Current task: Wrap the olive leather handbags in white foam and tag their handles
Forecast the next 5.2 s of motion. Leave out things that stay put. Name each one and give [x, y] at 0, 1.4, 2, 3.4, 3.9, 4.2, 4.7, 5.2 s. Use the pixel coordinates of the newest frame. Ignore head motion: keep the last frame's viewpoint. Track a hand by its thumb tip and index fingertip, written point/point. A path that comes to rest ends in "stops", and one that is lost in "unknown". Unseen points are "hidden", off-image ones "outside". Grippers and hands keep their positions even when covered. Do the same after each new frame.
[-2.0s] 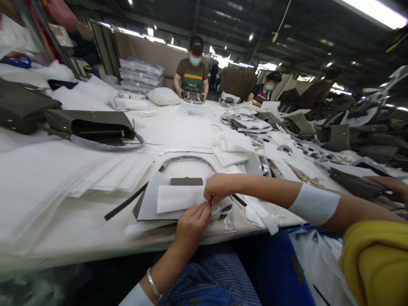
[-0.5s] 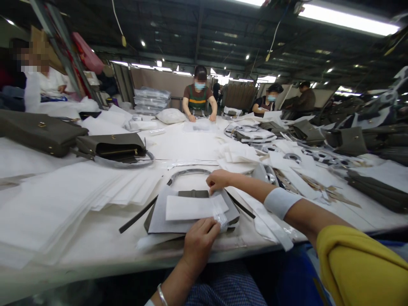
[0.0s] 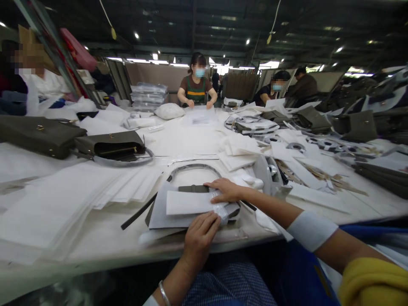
olive handbag wrapped in white foam: [190, 206] [199, 203] [201, 205] [193, 191] [191, 188] [191, 185] [202, 188] [206, 208]
narrow white foam strip: hidden hidden hidden [257, 195] [230, 224] [208, 230] [203, 236] [189, 189]
left hand: [216, 227]/[223, 219] [186, 229]/[194, 211] [186, 229]/[195, 211] [178, 221]/[181, 204] [176, 218]/[175, 200] [174, 215]/[172, 198] [187, 216]/[198, 204] [200, 233]/[212, 223]
right hand: [212, 204]/[204, 185] [216, 237]/[214, 233] [197, 243]/[196, 225] [259, 196]/[256, 197] [224, 218]/[224, 201] [191, 216]/[189, 199] [213, 220]/[205, 223] [185, 183]/[189, 180]

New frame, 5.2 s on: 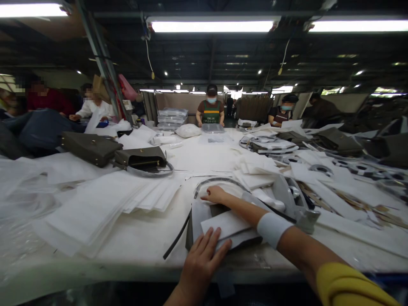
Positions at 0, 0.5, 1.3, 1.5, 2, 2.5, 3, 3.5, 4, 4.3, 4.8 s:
olive handbag wrapped in white foam: [224, 224] [223, 223] [230, 223] [232, 223] [230, 221] [230, 221] [233, 223] [233, 223] [234, 223] [232, 221] [229, 220]
narrow white foam strip: [205, 204] [204, 202] [212, 228] [218, 239] [214, 256] [214, 238] [216, 259] [220, 274] [229, 274] [221, 244] [215, 234]
left hand: [218, 251]/[231, 241] [219, 250]/[231, 241] [218, 251]/[225, 239] [215, 253]/[216, 242] [215, 251]/[218, 234] [223, 259]/[218, 233] [214, 249]/[222, 237] [214, 249]/[223, 238] [214, 249]/[223, 238] [213, 250]/[220, 242] [210, 250]/[215, 243]
right hand: [202, 197]/[205, 195] [199, 189]/[201, 191] [220, 228]/[206, 227] [223, 234]/[210, 233] [225, 269]/[219, 259] [221, 247]/[214, 229] [236, 277]/[222, 271] [224, 287]/[216, 288] [238, 276]/[226, 279] [227, 242]/[219, 244] [213, 228]/[215, 230]

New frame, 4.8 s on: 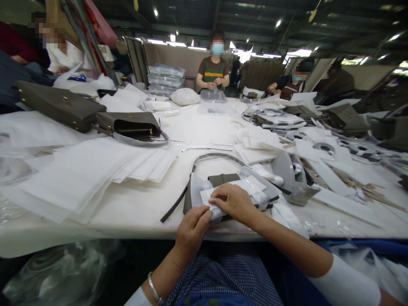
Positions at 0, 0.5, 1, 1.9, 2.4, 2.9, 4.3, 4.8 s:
right hand: [210, 200]/[212, 202] [230, 194]/[226, 189] [306, 171]/[303, 177] [313, 205]/[314, 206] [312, 225]/[301, 220] [223, 212]/[227, 211] [209, 206]/[208, 194] [204, 189]/[195, 174]

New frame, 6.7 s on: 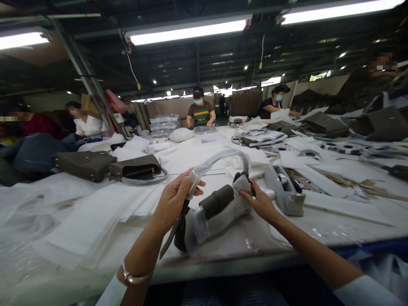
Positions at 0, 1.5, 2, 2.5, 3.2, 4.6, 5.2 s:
olive handbag wrapped in white foam: [214, 212] hidden hidden [222, 197] [216, 211] [223, 196] [218, 194]
coiled strap wrapped in foam: hidden hidden [282, 130] [278, 141] [209, 175] [208, 168] [210, 169]
tan paper tag strip: hidden hidden hidden hidden hidden [302, 178] [259, 174]
right hand: [243, 191]/[246, 178] [280, 145]/[283, 146] [279, 132]/[280, 134] [285, 132]/[278, 139] [213, 173]/[208, 169] [309, 185]/[308, 183] [273, 184]/[264, 182]

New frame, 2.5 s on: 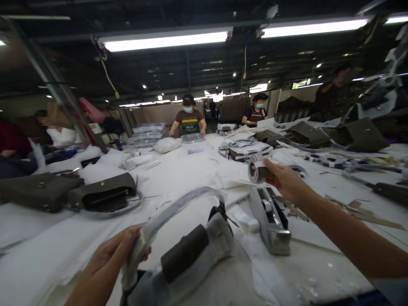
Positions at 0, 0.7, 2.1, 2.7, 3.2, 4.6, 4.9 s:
olive handbag wrapped in white foam: [182, 263] outside [181, 266] [169, 273] outside outside outside
coiled strap wrapped in foam: [257, 169] [152, 248] [164, 221] [163, 228] [157, 244] [159, 237] [167, 238]
tan paper tag strip: hidden hidden [287, 202] [232, 222] [154, 227] [159, 255] [160, 255]
left hand: [136, 230]/[145, 239] [151, 242]/[157, 234] [155, 221]/[157, 213] [157, 226]/[165, 222] [154, 245]/[166, 235] [155, 261]/[159, 239] [149, 267]/[160, 247]
right hand: [263, 159]/[257, 166] [153, 253]/[155, 234] [293, 211]/[292, 209] [247, 241]/[239, 231] [166, 256]/[160, 250] [161, 265]/[162, 264] [162, 262]/[169, 262]

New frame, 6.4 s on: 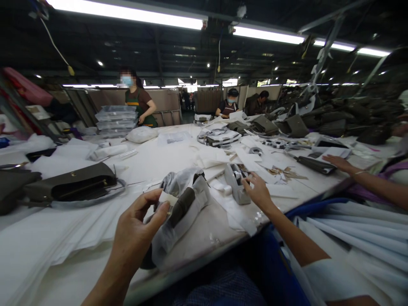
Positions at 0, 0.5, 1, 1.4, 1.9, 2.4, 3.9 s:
olive handbag wrapped in white foam: [179, 214] [179, 213] [177, 216] [174, 221] [166, 232] [170, 231] hidden
coiled strap wrapped in foam: [171, 189] [170, 186] [169, 186] [169, 186] [166, 192] [162, 195] hidden
right hand: [239, 180]/[239, 182] [249, 186]/[248, 186] [245, 196]/[248, 197] [244, 199]/[248, 203] [181, 210]/[183, 213] [179, 205]/[179, 214] [270, 168]/[271, 171]

